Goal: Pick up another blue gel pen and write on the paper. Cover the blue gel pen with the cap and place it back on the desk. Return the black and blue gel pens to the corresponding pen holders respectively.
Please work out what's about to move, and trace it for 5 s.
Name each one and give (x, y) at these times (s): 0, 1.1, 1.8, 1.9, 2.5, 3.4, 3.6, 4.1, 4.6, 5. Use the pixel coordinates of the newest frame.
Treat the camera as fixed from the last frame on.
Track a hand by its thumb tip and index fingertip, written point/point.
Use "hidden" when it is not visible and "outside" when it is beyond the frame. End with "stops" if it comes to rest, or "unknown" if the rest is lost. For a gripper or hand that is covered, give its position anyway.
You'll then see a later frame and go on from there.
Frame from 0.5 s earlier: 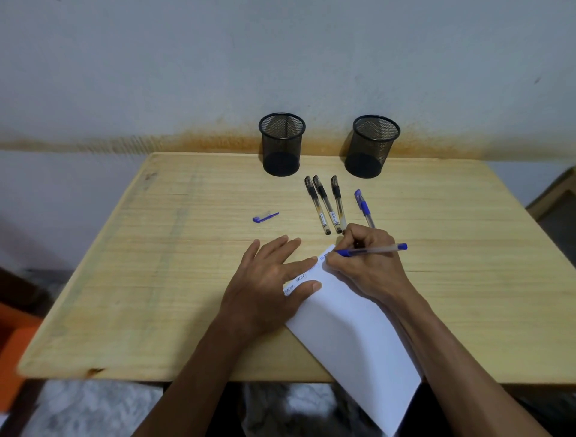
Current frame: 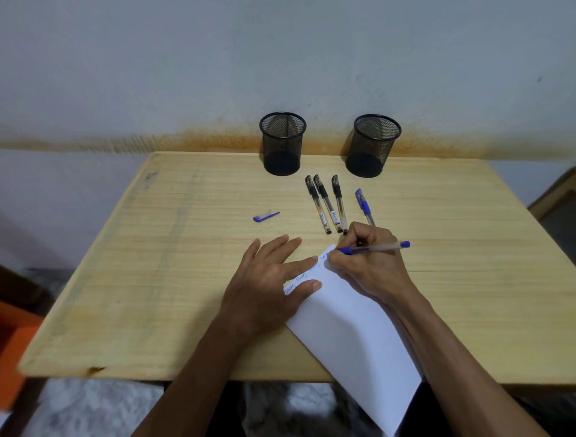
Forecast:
blue gel pen: (371, 248) (372, 247) (390, 243) (389, 243) (405, 237) (411, 233) (409, 235) (411, 239) (391, 227) (388, 217)
blue pen cap: (266, 216) (266, 216) (266, 216) (267, 217) (292, 220) (325, 247) (323, 248) (340, 229) (362, 200) (376, 195)
left hand: (315, 281)/(309, 259) (316, 281)/(312, 254) (274, 228)/(269, 211) (269, 223)/(264, 212) (299, 225)/(299, 216) (336, 258)/(341, 243) (340, 257)/(341, 240) (351, 235)/(354, 227) (377, 197)/(374, 195) (352, 204)/(336, 187)
right hand: (333, 259)/(345, 256) (332, 254)/(341, 252) (341, 245)/(356, 246) (341, 242)/(356, 244) (364, 231)/(374, 226) (360, 235)/(360, 238) (372, 241)/(359, 240) (410, 244)/(422, 236) (387, 228)/(392, 230) (394, 214)/(396, 218)

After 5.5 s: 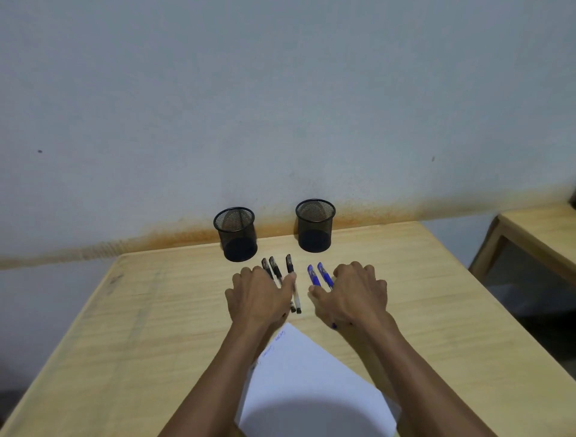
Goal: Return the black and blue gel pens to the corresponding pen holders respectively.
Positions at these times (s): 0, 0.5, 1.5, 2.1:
blue gel pen: (333, 287) (321, 285) (323, 218) (320, 227)
blue pen cap: (322, 269) (304, 280) (328, 205) (326, 221)
blue gel pen: (319, 290) (320, 287) (317, 212) (310, 219)
bunch of three black gel pens: (283, 284) (284, 275) (211, 221) (218, 233)
left hand: (291, 271)/(265, 282) (284, 290)/(276, 280) (214, 213)/(206, 208) (232, 214)/(217, 210)
right hand: (315, 285)/(336, 285) (321, 296)/(324, 285) (316, 204)/(318, 199) (304, 212)/(327, 199)

